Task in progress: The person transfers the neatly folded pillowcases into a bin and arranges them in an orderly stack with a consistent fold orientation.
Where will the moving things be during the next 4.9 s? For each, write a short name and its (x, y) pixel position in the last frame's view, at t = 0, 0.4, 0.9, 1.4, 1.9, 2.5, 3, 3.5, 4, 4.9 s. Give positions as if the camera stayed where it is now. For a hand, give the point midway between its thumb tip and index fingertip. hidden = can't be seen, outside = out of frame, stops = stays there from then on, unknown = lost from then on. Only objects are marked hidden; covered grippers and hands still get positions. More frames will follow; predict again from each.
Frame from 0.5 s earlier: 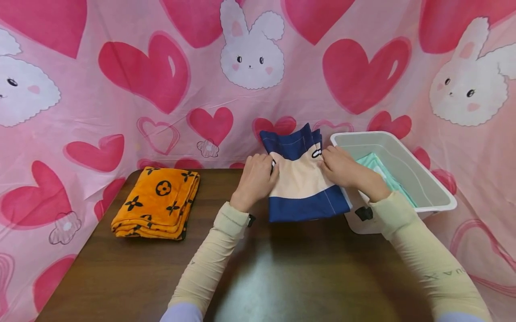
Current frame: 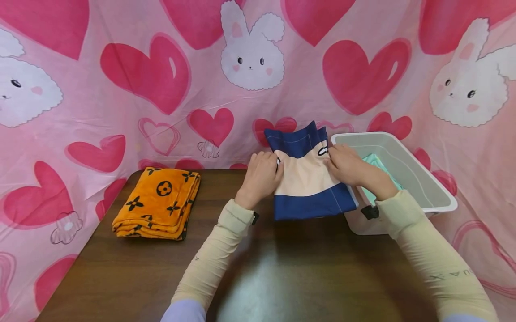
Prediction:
navy and cream folded pillowcase: (307, 174) (311, 173) (314, 170) (320, 167) (324, 165) (332, 162) (342, 160) (348, 161) (358, 158) (371, 155)
left hand: (279, 164) (283, 163) (286, 162) (290, 160) (292, 159) (300, 155) (307, 155) (312, 157) (323, 153) (336, 150)
right hand: (328, 161) (333, 161) (338, 157) (344, 152) (351, 152) (361, 150) (371, 143) (377, 144) (388, 141) (402, 137)

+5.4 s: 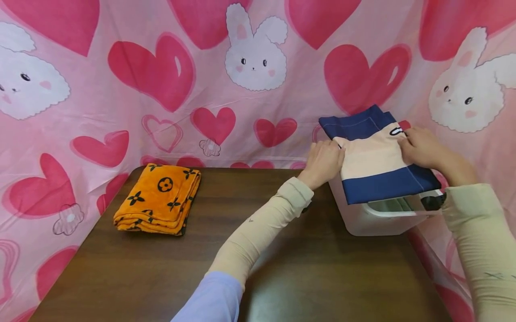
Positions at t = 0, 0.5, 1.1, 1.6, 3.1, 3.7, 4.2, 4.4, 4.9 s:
navy and cream folded pillowcase: (375, 157) (383, 159) (390, 163) (392, 164) (377, 190) stops
left hand: (342, 151) (352, 152) (359, 156) (363, 155) (359, 156) (320, 153) (260, 166) (248, 172) (229, 177)
right hand: (405, 139) (411, 142) (415, 144) (416, 143) (409, 155) (377, 152) (325, 165) (311, 173) (299, 180)

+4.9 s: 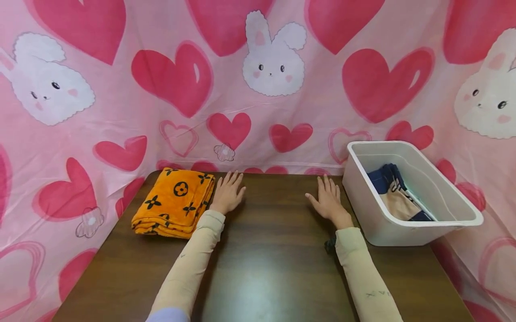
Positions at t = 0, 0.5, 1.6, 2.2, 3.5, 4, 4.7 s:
left hand: (244, 182) (233, 184) (164, 188) (147, 193) (155, 205) stops
right hand: (315, 186) (300, 191) (221, 206) (199, 210) (195, 210) (194, 213) (197, 208)

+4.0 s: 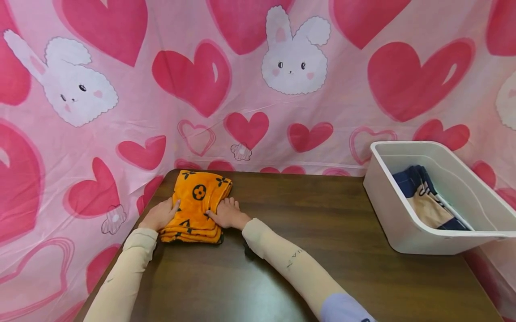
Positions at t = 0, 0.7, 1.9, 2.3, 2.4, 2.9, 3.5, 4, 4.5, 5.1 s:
orange patterned folded pillowcase: (196, 206) (198, 205) (209, 201) (214, 200) (215, 200) (222, 197) (231, 193) (232, 194) (222, 203) (220, 205)
left hand: (175, 202) (175, 205) (182, 202) (187, 201) (187, 201) (193, 197) (202, 191) (203, 193) (196, 203) (198, 209)
right hand: (212, 212) (214, 208) (228, 200) (232, 198) (233, 197) (239, 194) (249, 190) (249, 192) (241, 201) (236, 210)

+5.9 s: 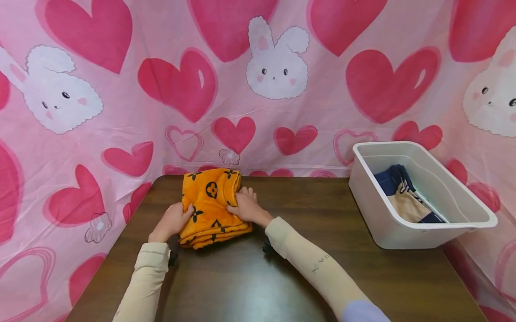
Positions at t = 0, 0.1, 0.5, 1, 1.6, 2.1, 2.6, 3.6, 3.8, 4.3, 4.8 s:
orange patterned folded pillowcase: (212, 207) (212, 206) (216, 203) (219, 203) (221, 202) (229, 197) (238, 188) (254, 175) (257, 173) (265, 169) (274, 166)
left hand: (187, 213) (187, 212) (192, 208) (195, 209) (198, 208) (204, 204) (212, 193) (229, 177) (232, 173) (241, 169) (251, 165)
right hand: (229, 208) (230, 206) (233, 200) (239, 200) (243, 197) (249, 192) (258, 185) (275, 171) (277, 170) (286, 167) (295, 163)

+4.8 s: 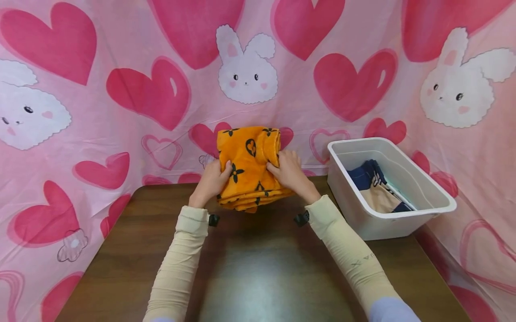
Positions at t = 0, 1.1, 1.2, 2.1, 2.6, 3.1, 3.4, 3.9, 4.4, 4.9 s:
orange patterned folded pillowcase: (250, 168) (270, 160) (272, 159) (282, 156) (286, 153) (288, 152) (292, 151) (298, 150) (302, 150) (309, 149)
left hand: (228, 168) (247, 160) (248, 159) (258, 154) (261, 150) (263, 149) (267, 148) (274, 146) (279, 145) (285, 144)
right hand: (271, 164) (291, 154) (293, 153) (303, 150) (307, 149) (309, 146) (314, 146) (320, 145) (326, 144) (331, 142)

